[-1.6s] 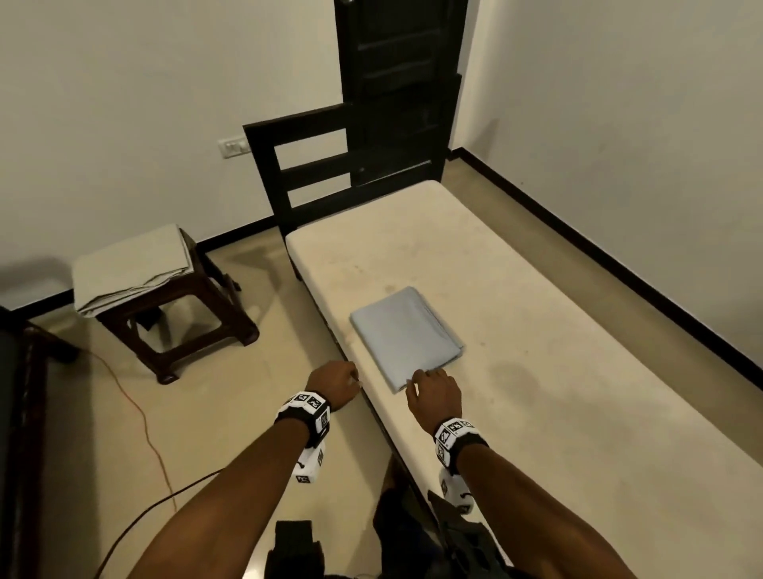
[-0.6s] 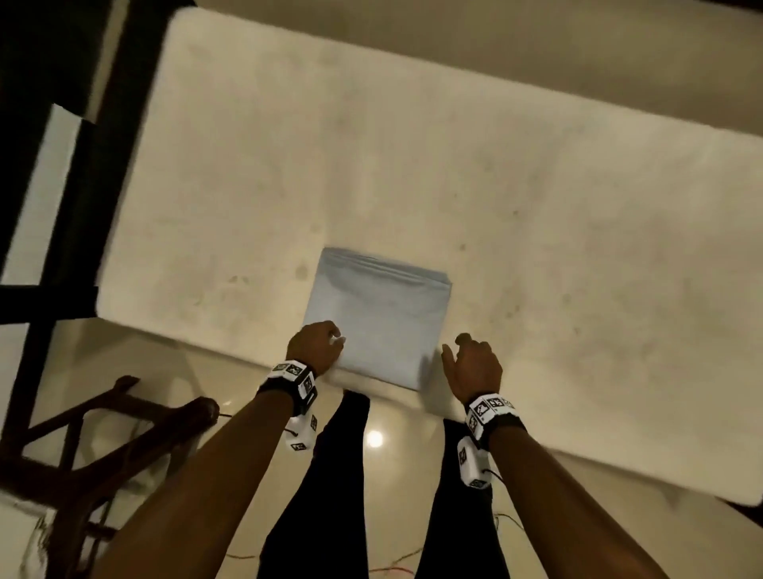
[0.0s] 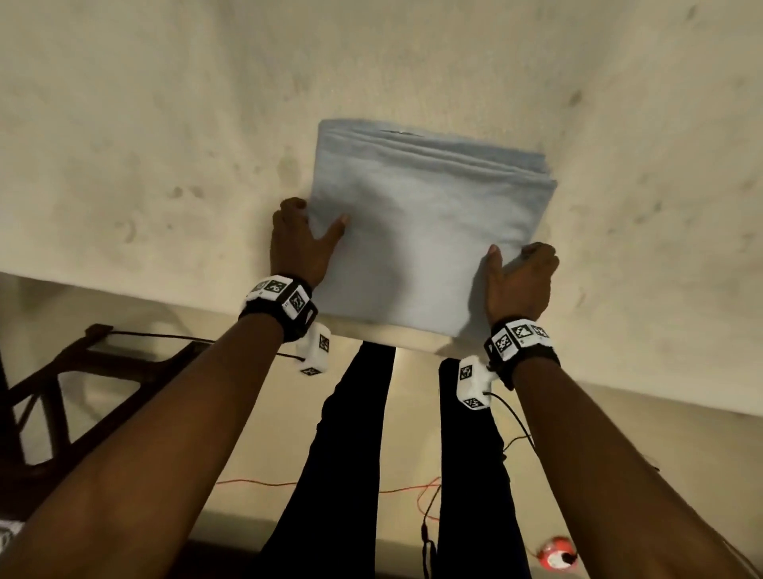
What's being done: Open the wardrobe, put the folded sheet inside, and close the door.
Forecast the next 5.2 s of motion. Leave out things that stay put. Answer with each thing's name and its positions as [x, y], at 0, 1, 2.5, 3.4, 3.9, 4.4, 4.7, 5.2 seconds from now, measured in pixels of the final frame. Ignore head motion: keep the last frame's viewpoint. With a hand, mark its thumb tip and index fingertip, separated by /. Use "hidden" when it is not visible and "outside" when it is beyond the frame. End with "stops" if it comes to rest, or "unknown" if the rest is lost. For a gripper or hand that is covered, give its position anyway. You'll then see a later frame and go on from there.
folded light blue sheet: [423, 229] [717, 322] outside outside outside hidden hidden outside
left hand: [346, 218]/[305, 210] [650, 129]/[518, 178] unknown
right hand: [496, 247]/[524, 255] outside outside outside outside unknown

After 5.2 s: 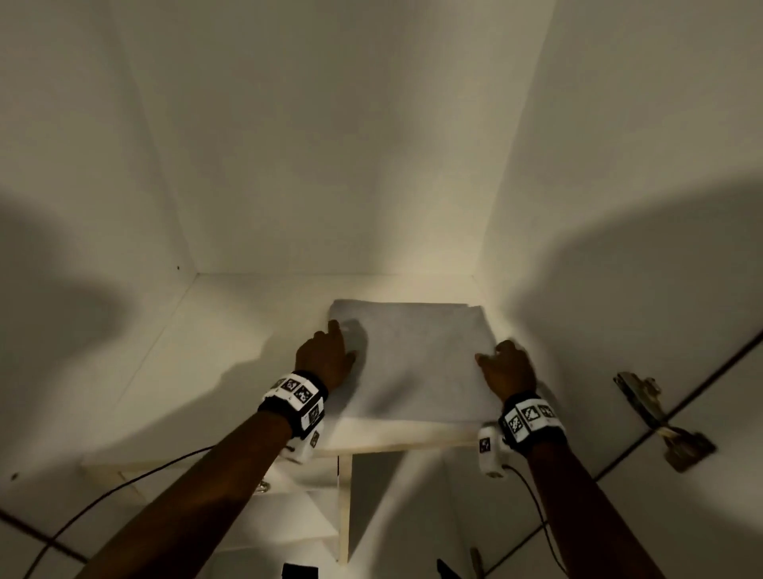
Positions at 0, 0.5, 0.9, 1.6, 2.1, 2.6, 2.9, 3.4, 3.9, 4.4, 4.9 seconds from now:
plain light wood wardrobe door with keyhole: [709, 507] [709, 507] [709, 507] [709, 507] [709, 507] [709, 507] [709, 507] [709, 507] outside outside outside
left hand: [354, 347]/[329, 319] [379, 389]/[351, 355] [375, 389]/[357, 368] [383, 398]/[352, 354] [377, 456]/[341, 401] outside/[358, 525] outside outside outside outside outside
right hand: [478, 355]/[497, 355] [475, 355]/[484, 346] [474, 349]/[482, 339] [441, 371]/[459, 345] [461, 413]/[486, 383] [491, 577]/[520, 535] outside outside outside outside outside

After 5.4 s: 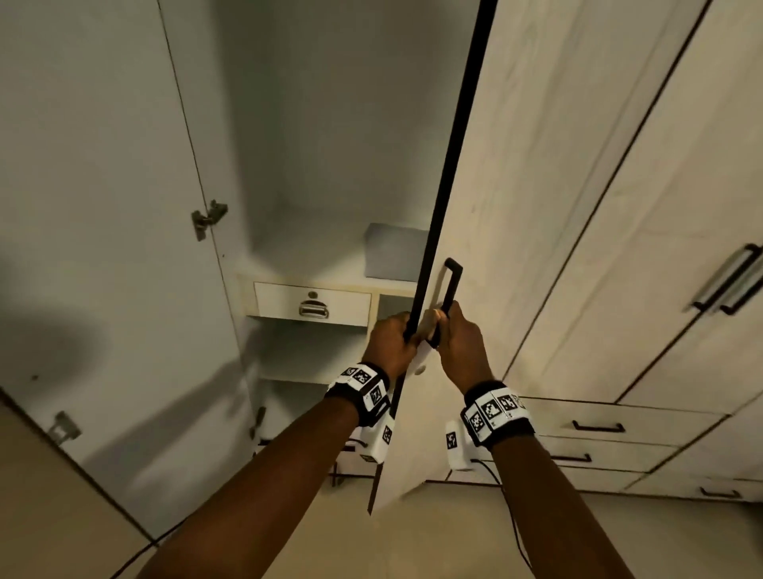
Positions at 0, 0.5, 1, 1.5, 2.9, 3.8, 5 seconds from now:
plain light wood wardrobe door with keyhole: [507, 221] [504, 218] [496, 222] [499, 213] [428, 326] stops
light wood wardrobe door with paper notice: [105, 263] [105, 263] [105, 263] [105, 263] [105, 263] [153, 235] [302, 212]
left hand: [425, 327]/[421, 334] [401, 298]/[400, 292] [392, 277]/[391, 274] [389, 272]/[388, 270] [150, 465]/[144, 463] outside/[14, 339] [368, 289]/[354, 293]
right hand: [439, 312]/[436, 318] [409, 283]/[410, 286] [396, 261]/[399, 263] [395, 254]/[399, 256] [225, 383]/[231, 361] [36, 424]/[77, 371] [366, 328]/[370, 313]

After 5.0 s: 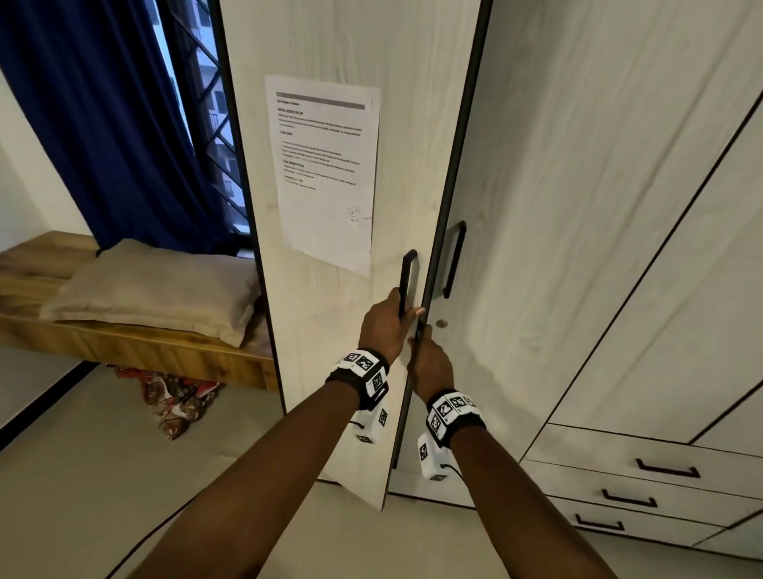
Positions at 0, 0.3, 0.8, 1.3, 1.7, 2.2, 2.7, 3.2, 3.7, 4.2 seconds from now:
plain light wood wardrobe door with keyhole: [570, 221] [570, 221] [567, 215] [566, 229] [564, 228] [556, 229] [557, 230] [562, 228] hidden hidden
light wood wardrobe door with paper notice: [352, 227] [347, 225] [346, 226] [346, 232] [351, 231] [351, 229] [353, 223] [357, 221] [346, 276] [346, 276]
left hand: [420, 305]/[404, 309] [427, 290]/[412, 294] [432, 283]/[417, 288] [430, 282]/[415, 288] [431, 276]/[417, 283] [431, 267]/[419, 272] [433, 264]/[421, 271] [433, 272]/[424, 273] [354, 378]/[349, 372] [190, 534]/[179, 533]
right hand: [414, 345]/[418, 330] [439, 301]/[445, 290] [443, 281]/[445, 280] [432, 293]/[448, 290] [440, 290]/[450, 290] [442, 279]/[450, 283] [442, 275]/[451, 276] [440, 278]/[451, 276] [378, 391]/[390, 386] [246, 502]/[251, 499]

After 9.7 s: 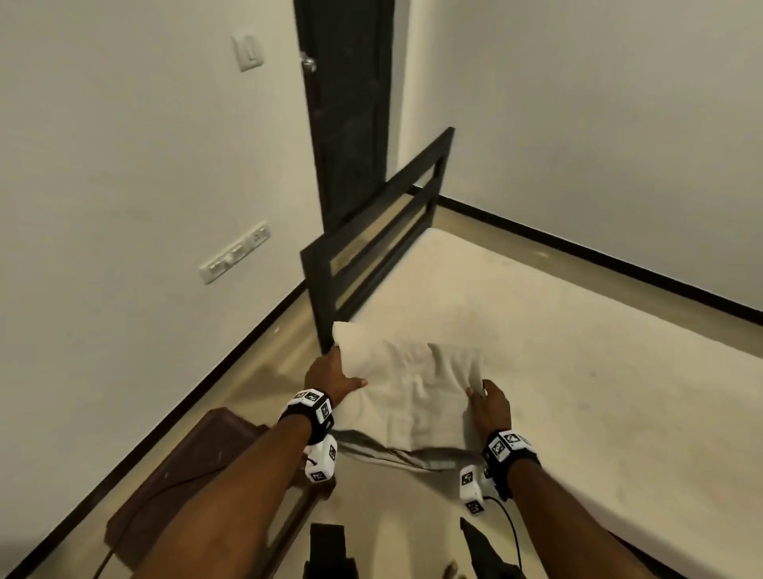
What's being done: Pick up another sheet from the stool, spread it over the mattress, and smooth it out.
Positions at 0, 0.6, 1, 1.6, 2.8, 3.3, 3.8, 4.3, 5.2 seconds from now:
folded beige sheet: [408, 400] [572, 416] [585, 396] [576, 408] [562, 419] [573, 406] [571, 409] [589, 365] [564, 385]
left hand: [368, 380]/[341, 354] [542, 387]/[509, 349] [560, 372]/[531, 349] [543, 387]/[521, 376] [543, 406]/[527, 411] [557, 394]/[553, 394] [554, 388]/[548, 389] [568, 339]/[565, 340] [575, 463]/[566, 434]
right hand: [469, 390]/[474, 393] [648, 424]/[640, 429] [651, 409]/[648, 416] [636, 420]/[630, 423] [600, 453]/[608, 462] [609, 431]/[587, 443] [613, 434]/[611, 441] [630, 375]/[626, 373] [588, 441]/[587, 446]

